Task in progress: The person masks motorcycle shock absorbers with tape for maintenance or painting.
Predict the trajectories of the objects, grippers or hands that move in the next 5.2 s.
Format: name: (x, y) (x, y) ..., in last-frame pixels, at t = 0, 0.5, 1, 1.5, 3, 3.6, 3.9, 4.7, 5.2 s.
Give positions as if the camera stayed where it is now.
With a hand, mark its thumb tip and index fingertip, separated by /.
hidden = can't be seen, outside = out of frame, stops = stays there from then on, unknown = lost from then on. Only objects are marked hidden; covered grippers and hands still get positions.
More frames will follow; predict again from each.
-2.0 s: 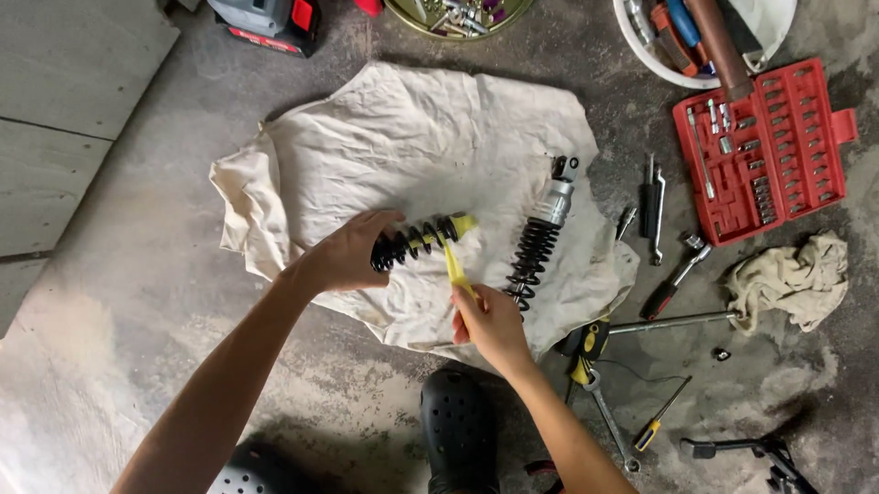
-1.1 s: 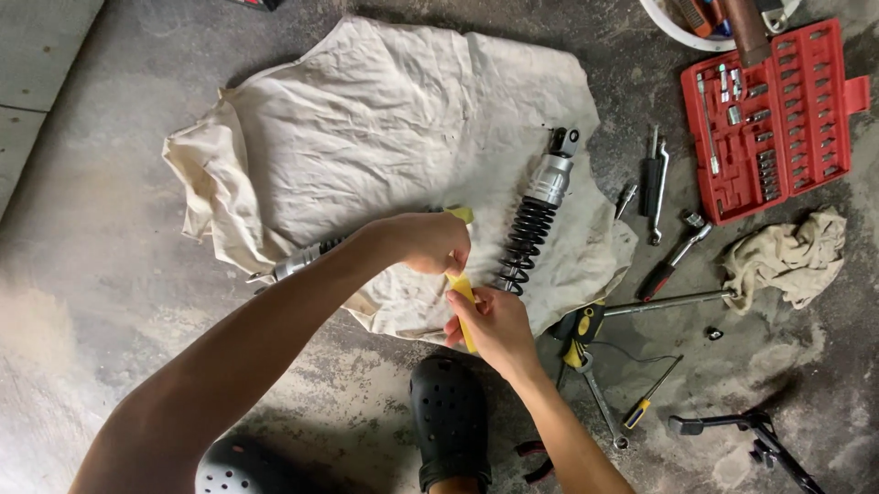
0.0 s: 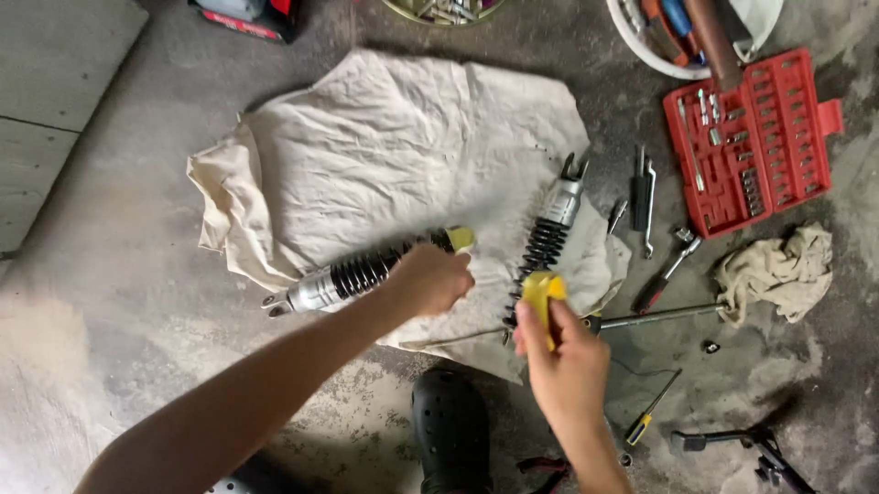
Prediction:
coil-spring shock absorber with yellow taped end: (368, 270) (368, 270) (368, 270) (365, 297) (372, 291) stops
roll of yellow masking tape: (544, 305) (476, 185) stops
strip of yellow masking tape: (460, 252) (446, 265) (447, 276) (458, 295) (445, 294) (446, 294) (451, 297) (452, 302) (449, 285)
left hand: (457, 287)/(449, 282) (464, 304)/(462, 302) (473, 334)/(470, 328) (426, 319)/(396, 255) (441, 313)/(443, 305) (447, 318)/(447, 308) (447, 318)/(436, 303) (442, 318)/(449, 317) (449, 312)/(457, 311)
right hand: (510, 297)/(516, 304) (477, 230)/(491, 233) (448, 285)/(452, 283) (455, 280)/(451, 283) (455, 318)/(459, 311) (456, 314)/(454, 311) (458, 314)/(463, 313) (464, 322)/(464, 320) (463, 307)/(461, 304)

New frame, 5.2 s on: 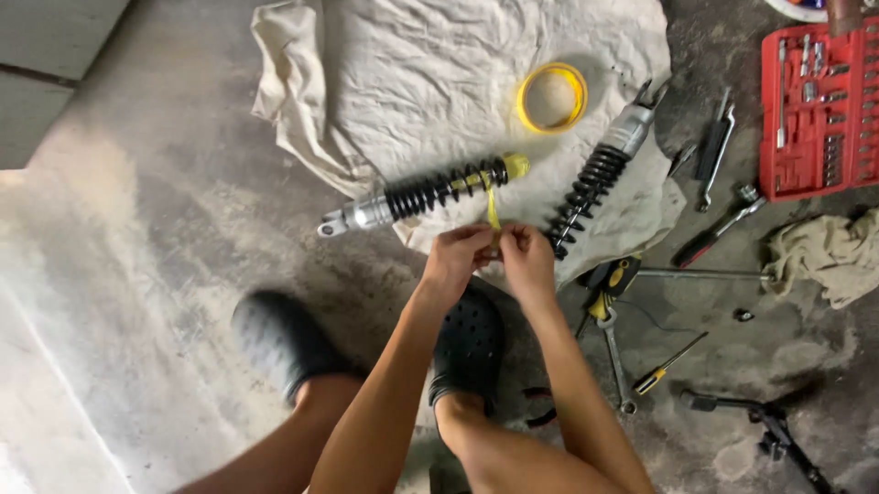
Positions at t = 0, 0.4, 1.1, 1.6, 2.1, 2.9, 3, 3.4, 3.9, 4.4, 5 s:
strip of yellow masking tape: (492, 211) (485, 214) (483, 249) (483, 246) (488, 242) (492, 243) (494, 243) (490, 248) (484, 228) (489, 249) (484, 232)
left hand: (489, 237)/(495, 239) (482, 236)/(489, 235) (477, 259)/(478, 257) (475, 246)/(482, 252) (486, 261)/(485, 247) (483, 241)/(488, 245) (486, 242)/(489, 244) (483, 239)/(489, 244) (482, 242)/(483, 243) stops
right hand: (502, 236)/(499, 234) (497, 229)/(488, 237) (492, 262)/(494, 254) (493, 261)/(486, 260) (499, 259)/(492, 255) (501, 262)/(495, 258) (501, 261)/(496, 257) (503, 247)/(512, 233) (492, 243)/(490, 244) stops

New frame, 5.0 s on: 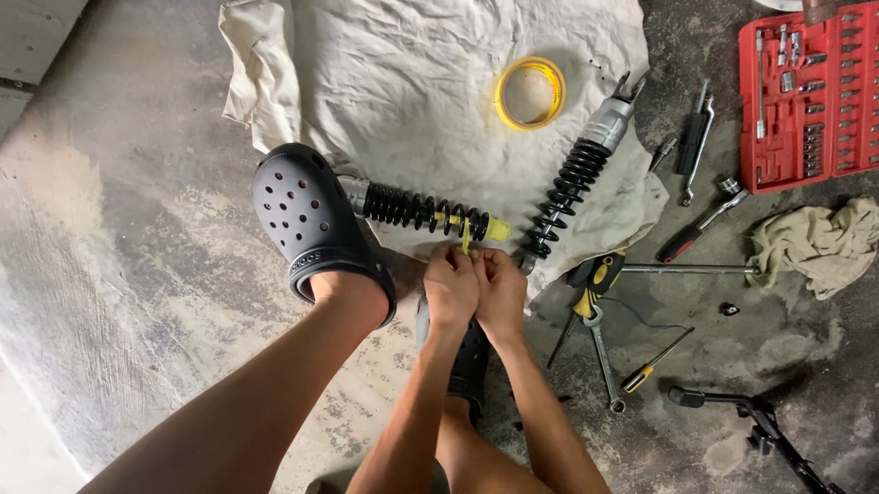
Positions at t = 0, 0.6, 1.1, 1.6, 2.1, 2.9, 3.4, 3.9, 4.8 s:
strip of yellow masking tape: (466, 240) (466, 254) (466, 263) (454, 252) outside hidden hidden hidden hidden
left hand: (465, 248)/(463, 249) (444, 244)/(444, 241) (465, 245)/(465, 243) (447, 269)/(440, 261) outside unknown
right hand: (474, 255)/(471, 257) (474, 261)/(475, 257) (483, 224)/(493, 206) (407, 220)/(415, 184) unknown

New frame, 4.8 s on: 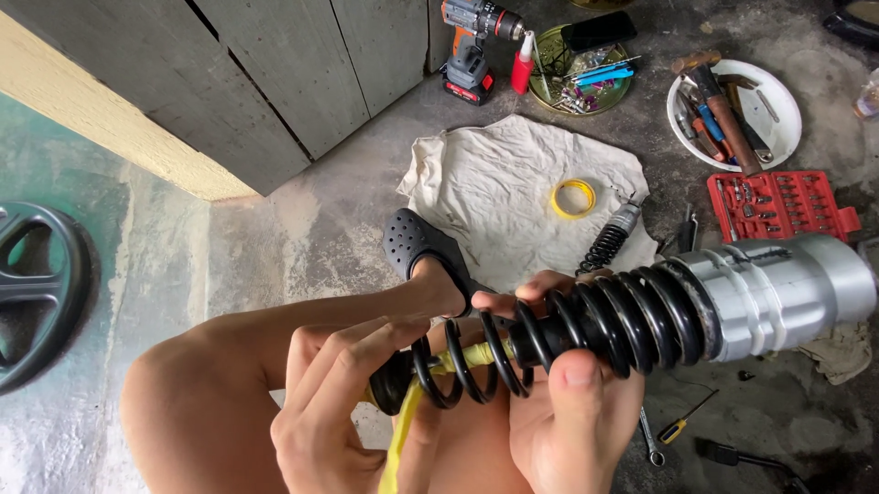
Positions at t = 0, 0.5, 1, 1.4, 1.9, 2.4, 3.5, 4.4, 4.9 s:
coil-spring shock absorber with yellow taped end: (611, 325) (610, 345) (615, 349) (623, 344) (620, 337) (622, 332) (629, 332) (592, 306) (589, 422)
strip of yellow masking tape: (400, 436) (391, 448) (437, 460) (406, 444) (391, 441) (403, 440) (423, 453) (404, 469) (452, 491)
left hand: (434, 385)/(413, 327) (433, 406)/(409, 350) (460, 384)/(451, 357) (455, 389)/(438, 353) (447, 397)/(442, 339) (451, 397)/(443, 339) (466, 413)/(452, 384) (472, 435)/(418, 343) (404, 485)/(392, 428)
right hand: (583, 363)/(574, 276) (558, 408)/(574, 292) (593, 383)/(606, 315) (565, 376)/(598, 318) (556, 361)/(595, 301) (561, 362)/(596, 304) (577, 373)/(598, 314) (555, 342)/(551, 262) (503, 454)/(568, 320)

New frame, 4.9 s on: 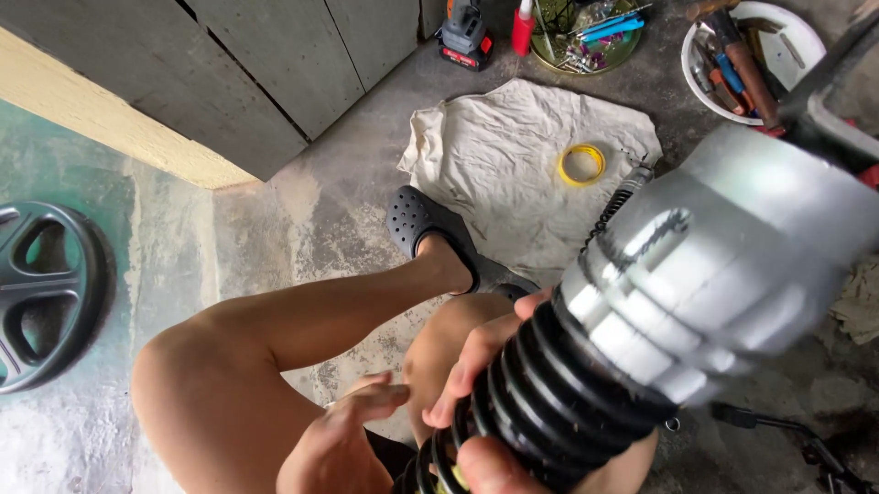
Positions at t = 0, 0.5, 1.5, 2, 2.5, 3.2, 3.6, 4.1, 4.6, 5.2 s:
coil-spring shock absorber with yellow taped end: (556, 398) (531, 298) (425, 276) (471, 203) (451, 196) (444, 203) (442, 200) (431, 202) (425, 200) (429, 193)
strip of yellow masking tape: (425, 474) outside (564, 343) (563, 156) (517, 97) (529, 111) (516, 116) (508, 113) (484, 116) (500, 123)
right hand: (477, 435)/(544, 295) (501, 330)/(499, 240) (470, 238)/(466, 247) (481, 193)/(478, 214) (530, 108)/(542, 44) (507, 131)/(504, 14) (498, 130)/(478, 45) (471, 131)/(464, 17) (458, 134)/outside (496, 23)/(461, 15)

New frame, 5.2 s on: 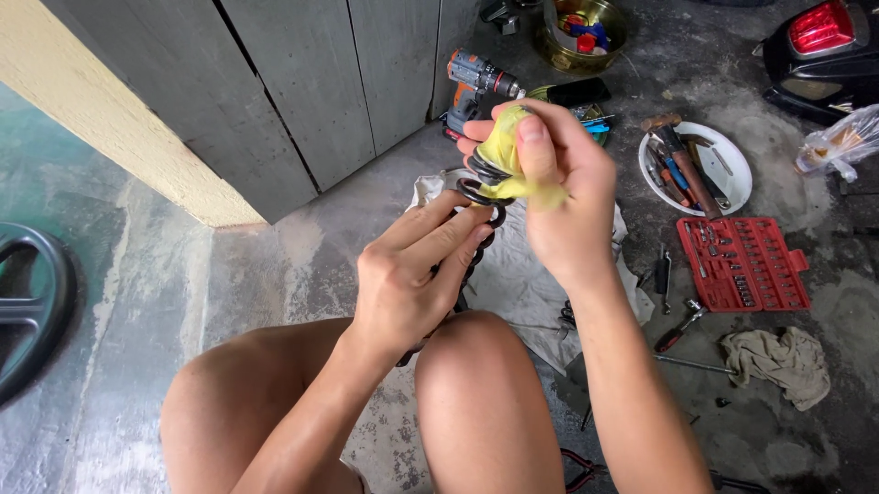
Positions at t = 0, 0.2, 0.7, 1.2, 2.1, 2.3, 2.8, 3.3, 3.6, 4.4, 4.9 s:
coil-spring shock absorber with yellow taped end: (460, 240) (463, 240) (463, 238) (463, 239) (461, 233) (459, 237) (467, 319) (446, 290) (452, 283) (453, 263) (448, 235)
strip of yellow masking tape: (525, 191) (521, 175) (522, 178) (522, 175) (454, 129) (441, 114) (453, 134) (470, 135) (462, 128) (461, 156) (453, 141)
left hand: (483, 232)/(480, 203) (482, 227)/(478, 205) (494, 231)/(487, 203) (489, 229)/(482, 195) (499, 236)/(467, 166) (497, 249)/(462, 165) (490, 354)/(488, 228) (467, 310)/(469, 207) (470, 299)/(470, 200) (484, 260)/(451, 196) (480, 227)/(469, 207)
right hand: (533, 120)/(499, 110) (535, 120)/(508, 109) (538, 115)/(512, 107) (535, 112)/(513, 105) (482, 73)/(523, 82) (457, 72)/(445, 84) (520, 81)/(414, 96) (510, 39)/(438, 81) (501, 41)/(440, 85) (535, 155)/(570, 30) (507, 142)/(518, 120)

